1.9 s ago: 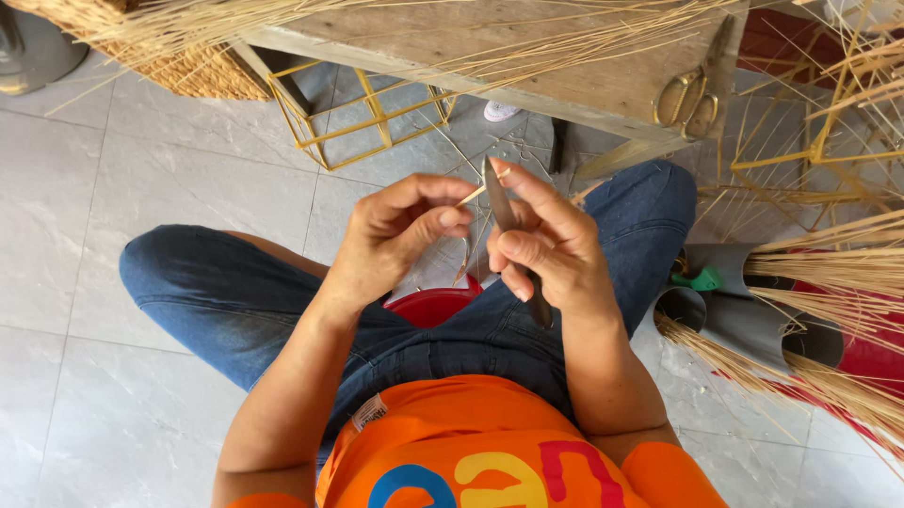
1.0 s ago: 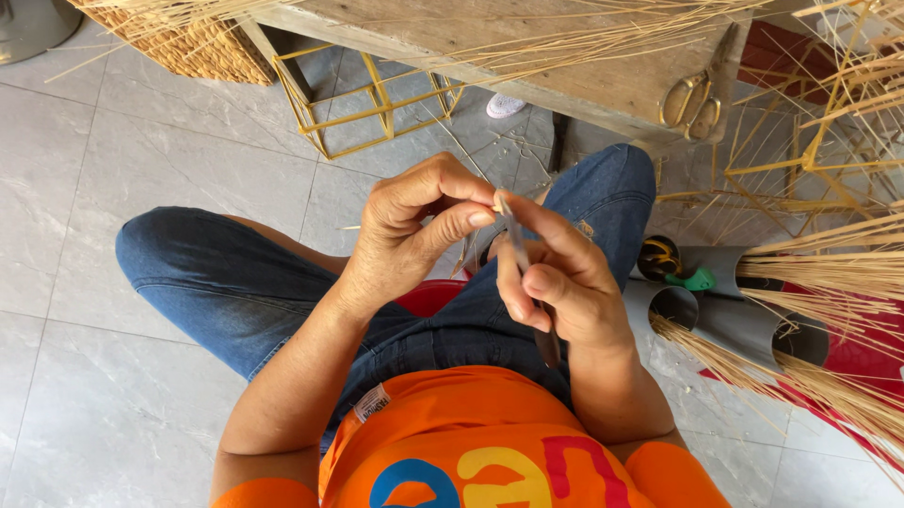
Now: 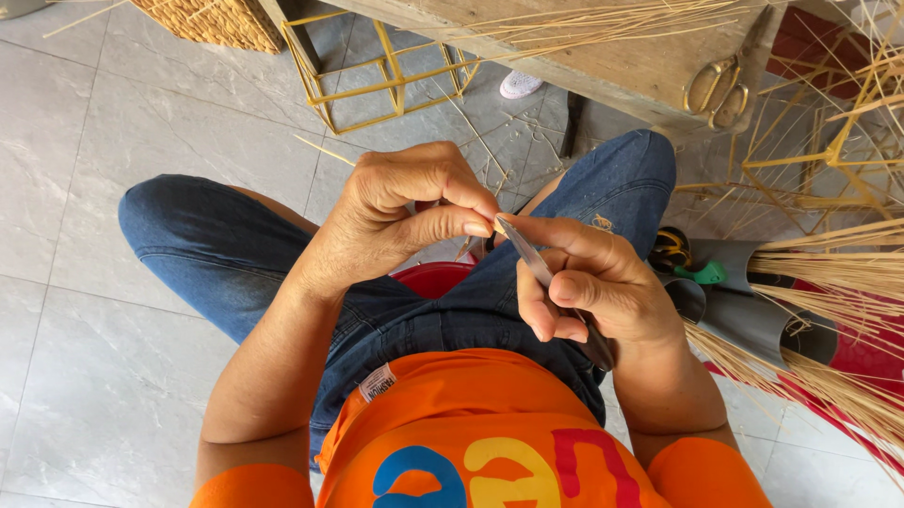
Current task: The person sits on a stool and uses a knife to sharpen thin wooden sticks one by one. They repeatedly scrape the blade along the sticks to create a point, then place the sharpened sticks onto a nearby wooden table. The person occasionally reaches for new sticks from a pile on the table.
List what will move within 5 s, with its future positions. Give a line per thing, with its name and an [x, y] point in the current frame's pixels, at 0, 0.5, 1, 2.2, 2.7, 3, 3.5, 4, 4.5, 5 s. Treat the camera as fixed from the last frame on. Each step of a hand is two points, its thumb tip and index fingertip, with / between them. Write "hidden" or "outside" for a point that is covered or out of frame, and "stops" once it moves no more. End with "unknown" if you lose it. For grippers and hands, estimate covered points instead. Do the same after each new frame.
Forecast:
knife with dark handle: [552, 289] [552, 292] [552, 290] [543, 278] [530, 262] [557, 256] [558, 248] [518, 245] [480, 287] [525, 288]
thin bamboo stick: [395, 182] [385, 179] [379, 177] [339, 174] [341, 176] [391, 191] [443, 190] [449, 185] [447, 123] [403, 126]
split bamboo strip: hidden hidden hidden hidden hidden hidden [563, 197] [541, 189] [438, 123] [416, 131]
left hand: [483, 231]/[493, 219] [484, 236]/[493, 217] [484, 236]/[493, 217] [482, 232]/[485, 213] [485, 221]/[482, 207] [463, 210]/[464, 197] [453, 205]/[457, 193] [466, 207]/[448, 119] [474, 84]/[471, 69] outside/[248, 3]
right hand: [566, 281]/[512, 224] [568, 282]/[509, 227] [560, 284]/[509, 230] [554, 268]/[509, 226] [547, 249]/[514, 220] [570, 238]/[529, 199] [565, 224]/[524, 176] [497, 205]/[474, 184] [421, 238]/[409, 221] [468, 244]/[457, 245]

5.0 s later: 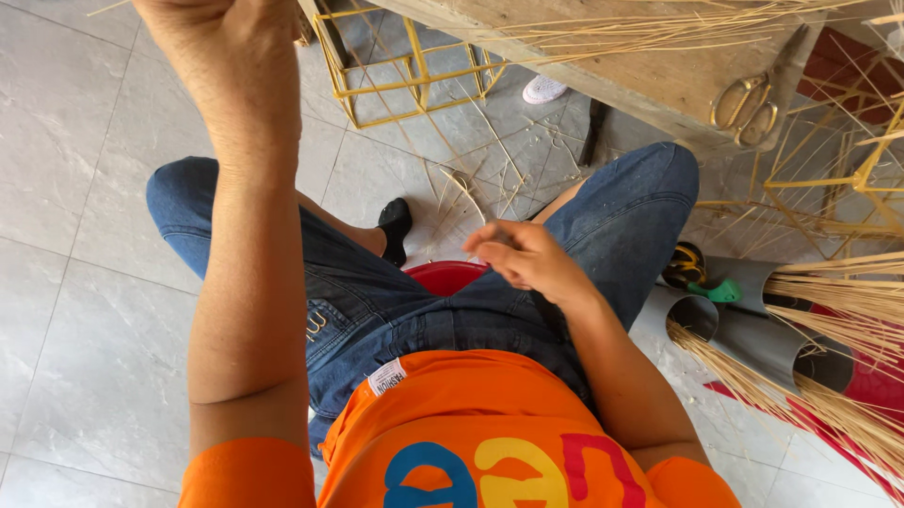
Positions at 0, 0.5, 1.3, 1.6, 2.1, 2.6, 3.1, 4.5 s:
knife with dark handle: [537, 294] [504, 248] [563, 262] [592, 241] [548, 260] [603, 229] [538, 247] [587, 309]
thin bamboo stick: [429, 124] [387, 124] [227, 112] [281, 120] [440, 169] [481, 167] [502, 217] [466, 194]
split bamboo strip: [441, 129] [419, 135] [455, 133] [504, 122] hidden hidden hidden hidden
left hand: outside outside/[298, 5] [72, 61]/[98, 76] [111, 113]/[128, 114] [258, 156]/[272, 157] [257, 168]/[202, 143] [513, 220]/[532, 179] [532, 237]/[542, 225]
right hand: [483, 246]/[471, 247] [468, 233]/[466, 240] [535, 232]/[526, 241] [570, 204]/[565, 190] [544, 228]/[543, 168] [615, 204]/[603, 161] [530, 250]/[541, 193] [611, 293]/[561, 234]

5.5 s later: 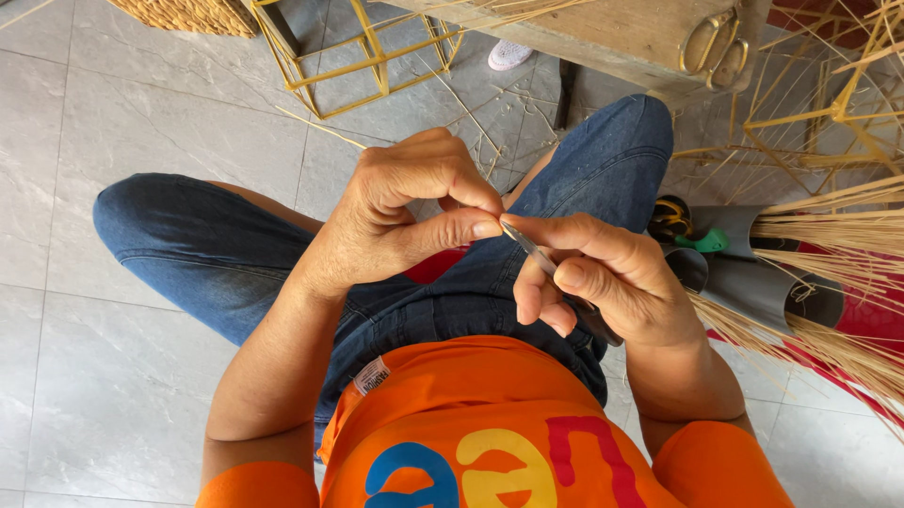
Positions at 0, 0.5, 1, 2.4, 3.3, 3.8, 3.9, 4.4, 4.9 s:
knife with dark handle: [562, 281] [565, 285] [567, 285] [563, 254] [533, 239] [533, 237] [531, 236] [496, 273] [549, 202]
thin bamboo stick: [388, 159] [385, 159] [383, 157] [395, 184] [442, 187] [442, 156] [443, 156] [359, 45] [301, 69]
split bamboo strip: hidden hidden hidden hidden [550, 177] [484, 128] [468, 116] [350, 30] [267, 38]
left hand: [497, 237]/[497, 220] [497, 242]/[498, 225] [497, 240]/[498, 223] [491, 209]/[495, 197] [478, 194]/[478, 187] [496, 195]/[518, 152] [501, 180]/[514, 145] outside outside
right hand: [569, 270]/[518, 223] [573, 272]/[517, 229] [574, 267]/[518, 228] [571, 227]/[536, 207] [532, 195]/[507, 191] [501, 177]/[486, 174] [495, 175]/[479, 173] [432, 221]/[424, 219] [541, 146]/[518, 143]

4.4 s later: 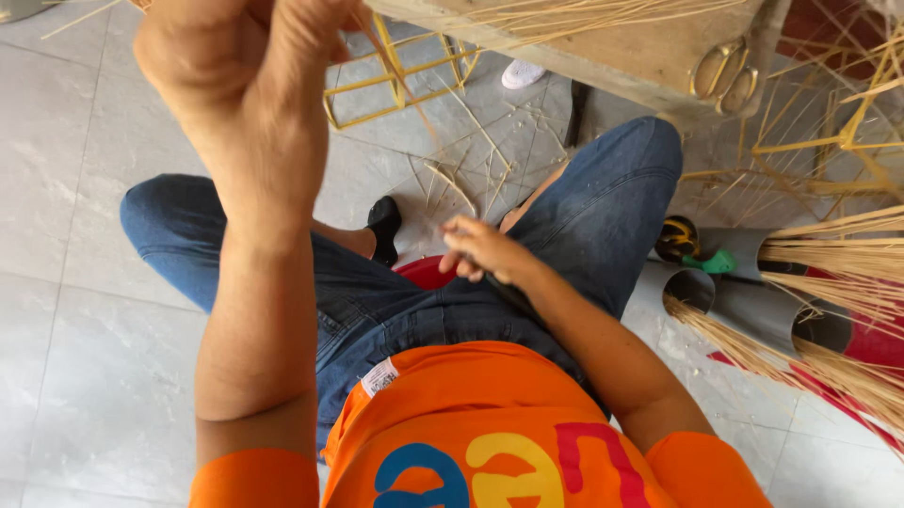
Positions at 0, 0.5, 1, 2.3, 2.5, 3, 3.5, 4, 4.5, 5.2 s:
knife with dark handle: [503, 286] [558, 218] [551, 232] [529, 252] [503, 253] [496, 268] [592, 210] [502, 272] [541, 242] [557, 248]
thin bamboo stick: [388, 63] [329, 83] [501, 191] [466, 190] [504, 196] [526, 205] [493, 252] [493, 246] [471, 273] [456, 270]
split bamboo strip: [381, 49] [299, 53] [275, 74] hidden hidden hidden hidden hidden hidden hidden
left hand: outside/[337, 18] outside/[223, 10] [147, 12]/[173, 30] [461, 209]/[473, 200] [475, 236]/[483, 229] [468, 260]/[475, 261] [441, 300]/[448, 306] [441, 298]/[447, 303] [430, 315]/[437, 321] [406, 313]/[413, 321]
right hand: [441, 232]/[433, 230] [552, 163]/[529, 159] [507, 209]/[506, 221] [524, 245]/[509, 196] [492, 251]/[477, 193] [491, 267]/[482, 241] [587, 186]/[571, 167] [494, 272]/[478, 253] [536, 224]/[524, 218] [549, 236]/[531, 183]

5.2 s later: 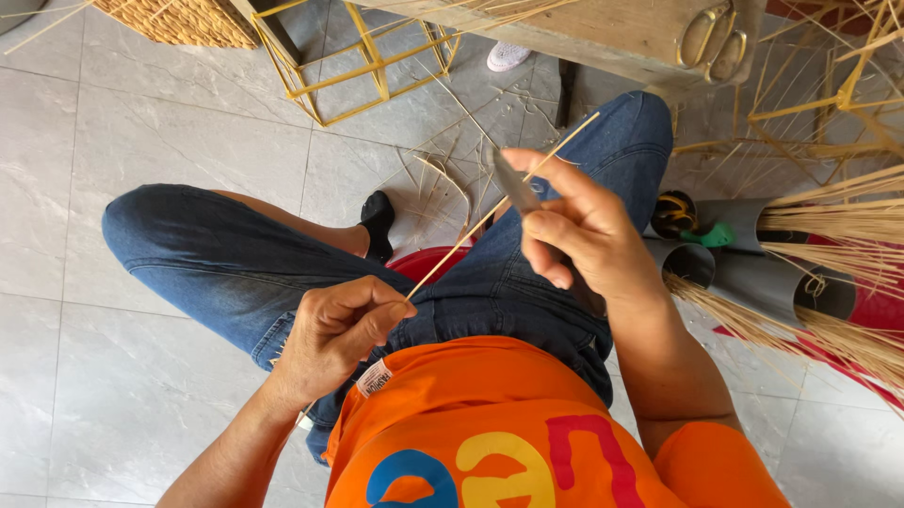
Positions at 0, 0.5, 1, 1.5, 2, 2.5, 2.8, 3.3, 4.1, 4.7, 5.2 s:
knife with dark handle: [547, 231] [571, 193] [510, 244] [485, 250] [488, 237] [496, 243] [524, 223] [567, 183] [514, 222] [499, 217] [550, 206]
thin bamboo stick: [446, 261] [442, 278] [435, 238] [447, 236] [443, 250] [459, 242] [446, 263] [440, 273] [344, 169] [340, 163] [455, 175]
left hand: [399, 308]/[407, 316] [393, 321]/[404, 334] [397, 283]/[407, 296] [415, 281]/[422, 292] [418, 289]/[425, 300] [417, 293]/[425, 306] [410, 305]/[416, 315] [405, 310]/[413, 320] [350, 176]/[355, 166] [386, 166]/[394, 150] [382, 191]/[388, 169]
right hand: [537, 220]/[516, 167] [564, 173]/[541, 169] [506, 243]/[476, 194] [472, 246]/[449, 221] [484, 229]/[462, 209] [493, 242]/[472, 219] [521, 211]/[501, 186] [559, 159]/[542, 144] [502, 207]/[479, 169] [496, 195]/[474, 146] [548, 198]/[524, 144]

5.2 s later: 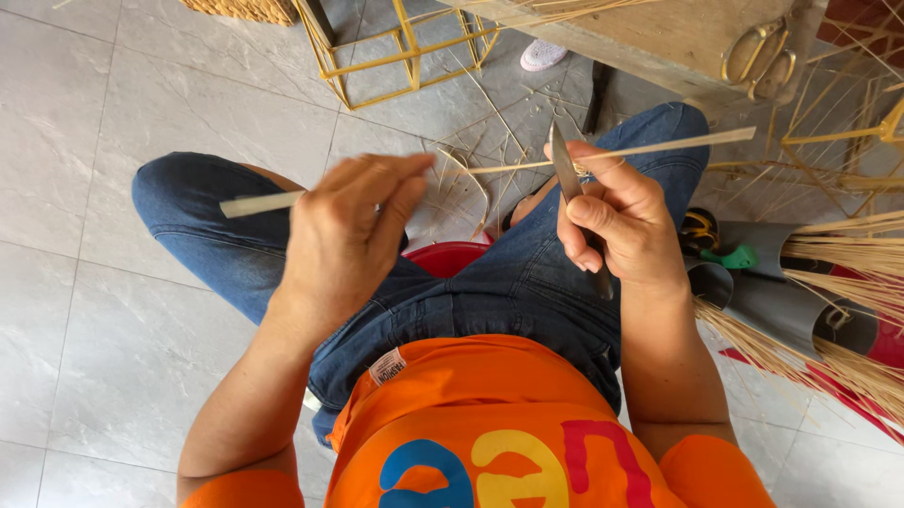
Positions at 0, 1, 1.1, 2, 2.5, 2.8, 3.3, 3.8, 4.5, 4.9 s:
knife with dark handle: [581, 212] [496, 229] [495, 230] [567, 191] [602, 164] [632, 148] [487, 236] [487, 225] [558, 184] [578, 175]
thin bamboo stick: [487, 171] [502, 196] [500, 194] [479, 232] [442, 255] [418, 248] [444, 200] [452, 218] [433, 248] [422, 260]
left hand: [416, 180]/[425, 158] [469, 225]/[471, 223] [468, 226]/[470, 226] [446, 265]/[450, 262] [412, 281]/[417, 279] [386, 277]/[392, 272] [416, 237]/[431, 240] [423, 251]/[432, 254] [409, 270]/[417, 272] [394, 281]/[403, 284]
right hand: [580, 203]/[561, 146] [489, 234]/[477, 203] [489, 236]/[476, 205] [558, 174]/[541, 158] [591, 140]/[574, 129] [622, 110]/[607, 92] [481, 238]/[460, 184] [478, 218]/[460, 194] [545, 159]/[530, 141] [578, 134]/[561, 122]

